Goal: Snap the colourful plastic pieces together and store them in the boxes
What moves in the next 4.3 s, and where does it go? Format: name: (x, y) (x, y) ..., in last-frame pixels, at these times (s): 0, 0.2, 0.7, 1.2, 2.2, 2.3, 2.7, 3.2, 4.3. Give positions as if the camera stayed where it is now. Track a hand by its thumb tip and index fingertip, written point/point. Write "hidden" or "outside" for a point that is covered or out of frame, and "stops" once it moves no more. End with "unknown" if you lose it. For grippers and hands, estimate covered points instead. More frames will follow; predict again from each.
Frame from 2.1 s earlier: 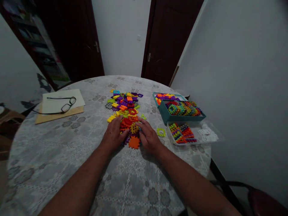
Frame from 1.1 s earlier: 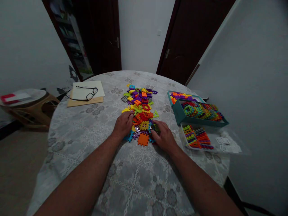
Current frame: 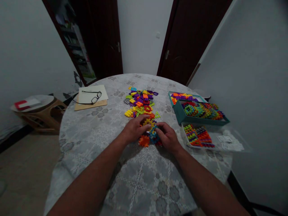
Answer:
stack of blue, yellow and red plastic tiles: (149, 128) (149, 129) (146, 136) (139, 144) (142, 145) (142, 146) (142, 146) stops
left hand: (149, 125)/(151, 117) (144, 123)/(146, 120) (139, 131)/(141, 129) (139, 148)/(143, 143) (138, 149)/(141, 143) (138, 149)/(141, 144) (137, 148)/(139, 137) (137, 148)/(140, 142) (137, 150)/(141, 143)
right hand: (156, 129)/(154, 127) (156, 128)/(155, 126) (154, 136)/(147, 133) (146, 144)/(141, 141) (156, 135)/(156, 137) (153, 139)/(153, 141) (148, 147)/(144, 148) (150, 145)/(144, 144) (147, 144)/(146, 144)

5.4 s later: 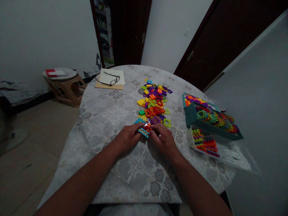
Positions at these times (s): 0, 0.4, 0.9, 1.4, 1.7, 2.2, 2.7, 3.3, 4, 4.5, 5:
stack of blue, yellow and red plastic tiles: (144, 132) (143, 132) (144, 130) (154, 127) (155, 127) (155, 126) (158, 125) (159, 127) (161, 129) (160, 127) (160, 126)
left hand: (139, 134)/(147, 125) (140, 134)/(147, 124) (141, 132)/(148, 128) (152, 128)/(155, 125) (151, 129)/(156, 122) (149, 129)/(157, 126) (154, 125)/(160, 123) (153, 126)/(157, 118) (154, 128)/(160, 123) (155, 129)/(159, 124) (155, 130)/(158, 126)
right hand: (151, 132)/(147, 128) (149, 132)/(145, 130) (152, 131)/(152, 125) (164, 122)/(160, 122) (163, 125)/(160, 126) (156, 130)/(154, 126) (162, 128)/(159, 124) (159, 132)/(158, 120) (160, 133)/(159, 122) (161, 132)/(159, 123) (163, 124)/(161, 129)

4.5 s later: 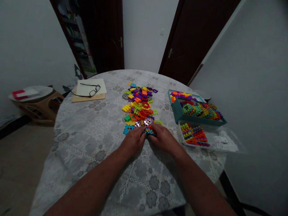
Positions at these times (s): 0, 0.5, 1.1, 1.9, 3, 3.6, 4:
stack of blue, yellow and red plastic tiles: (149, 131) (149, 130) (151, 132) (155, 128) hidden hidden hidden
left hand: (144, 134)/(148, 128) (145, 135)/(147, 130) (145, 136)/(149, 130) (146, 134)/(148, 129) (145, 135)/(148, 133) (138, 128)/(134, 116) (142, 131)/(139, 116)
right hand: (151, 136)/(147, 127) (152, 127)/(150, 132) (154, 128)/(148, 128) (154, 130)/(154, 127) (184, 104)/(189, 104) (157, 122)/(159, 115) (154, 125)/(153, 118)

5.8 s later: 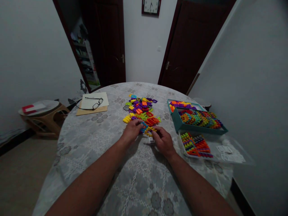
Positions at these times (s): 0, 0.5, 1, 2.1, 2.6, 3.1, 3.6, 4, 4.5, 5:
stack of yellow, blue and purple plastic tiles: (147, 130) (147, 132) (146, 132) (147, 135) stops
lime green square frame piece: (160, 134) (160, 134) (160, 134) (160, 134) (160, 134) (160, 134) (161, 133) (153, 132) hidden hidden
left hand: (145, 125)/(145, 124) (147, 134)/(148, 132) (146, 136)/(150, 133) (145, 138)/(146, 138) (143, 137)/(147, 133) (143, 137)/(148, 133) (146, 139)/(148, 137) (145, 139)/(147, 137) (144, 139)/(147, 133) (145, 140)/(145, 137)
right hand: (153, 132)/(152, 129) (151, 132)/(148, 128) (149, 134)/(146, 131) (156, 131)/(156, 126) (152, 135)/(147, 131) (152, 137)/(146, 132) (161, 136)/(163, 130) (155, 134)/(152, 130) (154, 139)/(148, 134) (157, 132)/(157, 126)

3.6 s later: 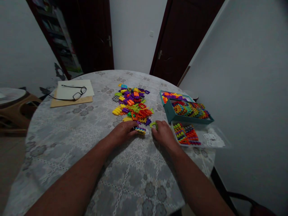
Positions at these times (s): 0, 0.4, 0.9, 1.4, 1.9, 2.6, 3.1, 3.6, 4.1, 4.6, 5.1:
lime green square frame piece: (154, 125) (146, 124) hidden hidden hidden hidden hidden hidden hidden hidden hidden
left hand: (138, 132)/(140, 130) (138, 132)/(140, 130) (137, 131)/(140, 125) (137, 133)/(138, 129) (138, 133)/(138, 130) (137, 133)/(138, 130) (137, 133)/(139, 129) (136, 131)/(139, 126) (138, 131)/(142, 124) (138, 132)/(141, 125) (139, 134)/(141, 129)
right hand: (154, 128)/(155, 122) (148, 127)/(145, 122) (147, 131)/(141, 126) (150, 124)/(150, 118) (149, 125)/(150, 119) (151, 127)/(154, 126) (155, 123)/(154, 126) (145, 126)/(141, 125) (141, 131)/(140, 123) (140, 133)/(140, 125) (141, 135)/(140, 128)

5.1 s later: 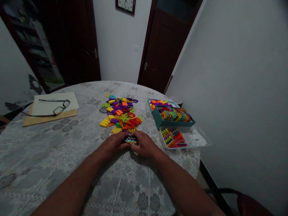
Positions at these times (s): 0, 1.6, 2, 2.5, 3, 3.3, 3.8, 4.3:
left hand: (130, 144)/(131, 139) (131, 145)/(132, 139) (131, 145)/(132, 140) (130, 144)/(131, 141) (114, 127)/(116, 124) (110, 128)/(111, 122) (118, 134)/(117, 126) (119, 137)/(116, 129)
right hand: (131, 145)/(130, 138) (170, 121)/(167, 117) (173, 121)/(169, 118) (173, 125)/(167, 122) (172, 125)/(168, 122) (169, 124)/(167, 120) (139, 135)/(137, 129) (138, 142)/(139, 141)

